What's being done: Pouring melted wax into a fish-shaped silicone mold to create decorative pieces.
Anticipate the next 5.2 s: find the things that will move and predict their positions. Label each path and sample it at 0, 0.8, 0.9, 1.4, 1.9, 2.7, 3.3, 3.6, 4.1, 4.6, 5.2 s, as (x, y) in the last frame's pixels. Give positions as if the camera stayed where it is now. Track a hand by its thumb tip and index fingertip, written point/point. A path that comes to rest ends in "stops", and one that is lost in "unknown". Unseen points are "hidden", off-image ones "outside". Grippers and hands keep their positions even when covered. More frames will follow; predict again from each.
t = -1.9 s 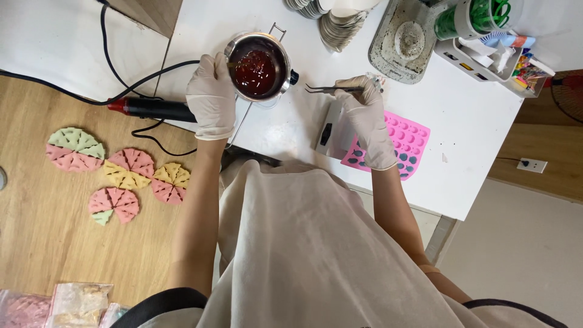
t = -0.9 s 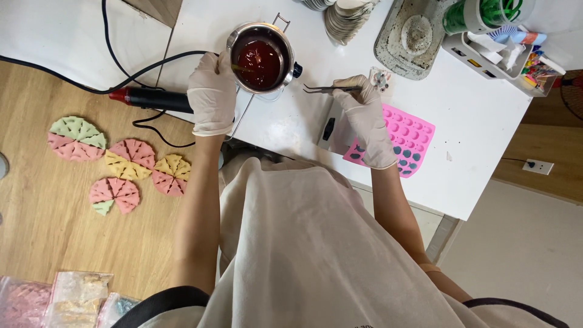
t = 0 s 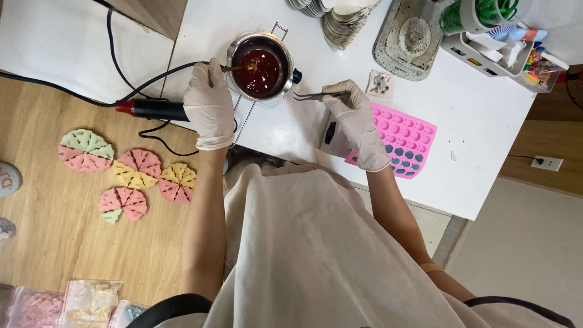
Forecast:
curved metal tweezers: (322, 95) (317, 94) (313, 91) (277, 68) (277, 62) (279, 59) (277, 53) (279, 54) (273, 56) stops
left hand: (214, 63)/(215, 84) (217, 56)/(214, 77) (219, 52)/(215, 74) (225, 54)/(220, 69) (227, 55)/(220, 69) (218, 52)/(214, 68) (214, 52)/(210, 70) (214, 52)/(211, 71) (217, 57)/(214, 75) (220, 57)/(216, 73) (227, 60)/(220, 74)
right hand: (327, 99)/(326, 93) (323, 98)/(323, 92) (318, 94)/(318, 89) (281, 76)/(280, 67) (283, 66)/(280, 56) (285, 62)/(283, 53) (282, 52)/(284, 46) (284, 55)/(286, 48) (278, 59)/(276, 51) (283, 64)/(279, 55) (283, 65)/(280, 52)

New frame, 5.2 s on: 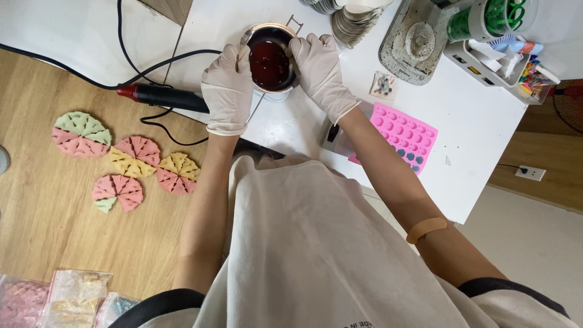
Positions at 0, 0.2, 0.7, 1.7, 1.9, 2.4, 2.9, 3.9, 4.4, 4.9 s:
small gold spoon: (247, 55) (246, 55) (243, 54) hidden hidden hidden (254, 65) (253, 60) (253, 57) (265, 60)
left hand: (245, 49)/(236, 63) (245, 49)/(236, 62) (232, 45)/(225, 66) (250, 55)/(240, 63) (250, 55)/(240, 65) (248, 55)/(238, 66) (248, 54)/(238, 68) (249, 51)/(240, 69) (249, 52)/(240, 72) (259, 52)/(248, 68)
right hand: (297, 60)/(296, 46) (300, 61)/(293, 46) (303, 51)/(307, 46) (295, 60)/(294, 50) (297, 64)/(293, 51) (294, 69)/(289, 58) (302, 67)/(298, 54) (301, 64)/(294, 50) (298, 60)/(296, 46) (291, 63)/(293, 52)

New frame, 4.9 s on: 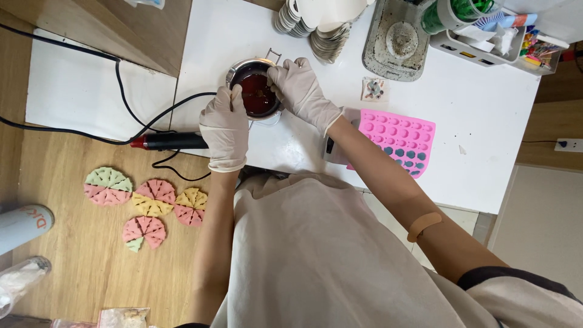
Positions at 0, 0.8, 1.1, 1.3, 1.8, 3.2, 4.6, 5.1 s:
curved metal tweezers: (270, 84) (285, 72) (286, 74) (285, 74) (285, 73) (286, 77) (283, 82) (273, 82)
right hand: (277, 88)/(275, 78) (286, 78)/(286, 71) (285, 77)/(286, 71) (285, 79)/(286, 71) (285, 77)/(287, 69) (286, 80)/(287, 72) (287, 87)/(288, 78) (281, 84)/(277, 74)

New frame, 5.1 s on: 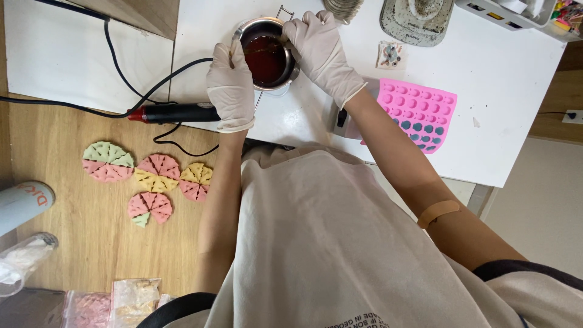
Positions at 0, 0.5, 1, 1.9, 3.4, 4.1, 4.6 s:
small gold spoon: (250, 54) (250, 54) (248, 48) (264, 42) (259, 50) stops
curved metal tweezers: (285, 40) (284, 41) (294, 36) (296, 28) (287, 35) stops
left hand: (237, 44)/(235, 61) (237, 42)/(234, 59) (235, 44)/(232, 62) (261, 57)/(252, 65) (256, 66)/(248, 75) stops

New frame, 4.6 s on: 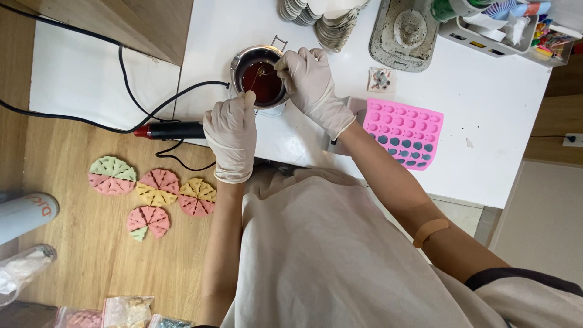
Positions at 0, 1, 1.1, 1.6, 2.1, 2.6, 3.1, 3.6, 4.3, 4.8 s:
small gold spoon: (253, 83) (243, 90) (241, 91) (238, 93) (236, 94) (233, 96) stops
curved metal tweezers: (278, 70) (270, 76) (268, 75) (274, 73) (267, 82) (270, 74) (274, 67) (280, 66) (289, 56) (278, 70)
left hand: (251, 95)/(243, 107) (241, 98)/(235, 109) (242, 98)/(235, 109) (237, 99)/(230, 110) (235, 100)/(229, 112) (228, 103)/(225, 109) (215, 95)/(221, 115) (206, 99)/(221, 110) (201, 98)/(214, 109) (222, 91)/(222, 105)
right hand: (281, 73)/(280, 68) (278, 78)/(272, 73) (275, 77)/(270, 72) (281, 75)/(276, 68) (277, 85)/(268, 80) (276, 73)/(272, 69) (279, 66)/(280, 59) (280, 68)/(284, 62) (292, 57)/(296, 51) (279, 74)/(279, 66)

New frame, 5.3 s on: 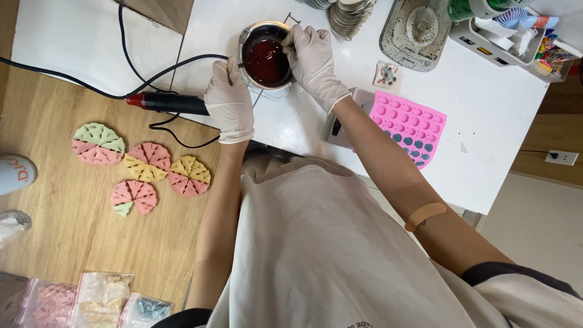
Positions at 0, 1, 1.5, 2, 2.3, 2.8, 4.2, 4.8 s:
small gold spoon: (242, 65) (262, 64) (261, 62) (265, 60) (265, 66) (267, 60) (277, 64) (277, 67)
curved metal tweezers: (286, 46) (304, 52) (298, 57) (291, 50) (295, 58) (374, 48) (416, 70) (409, 88)
left hand: (234, 62)/(232, 74) (259, 71)/(251, 76) (255, 68)/(246, 78) (263, 74)/(255, 74) (263, 68)/(255, 76) (249, 59)/(250, 75) (260, 62)/(263, 79) (259, 66)/(261, 83)
right hand: (290, 49)/(288, 42) (305, 59)/(305, 49) (302, 61)/(299, 54) (296, 54)/(295, 44) (302, 69)/(298, 59) (382, 48)/(387, 45) (420, 72)/(425, 66) (413, 93)/(416, 89)

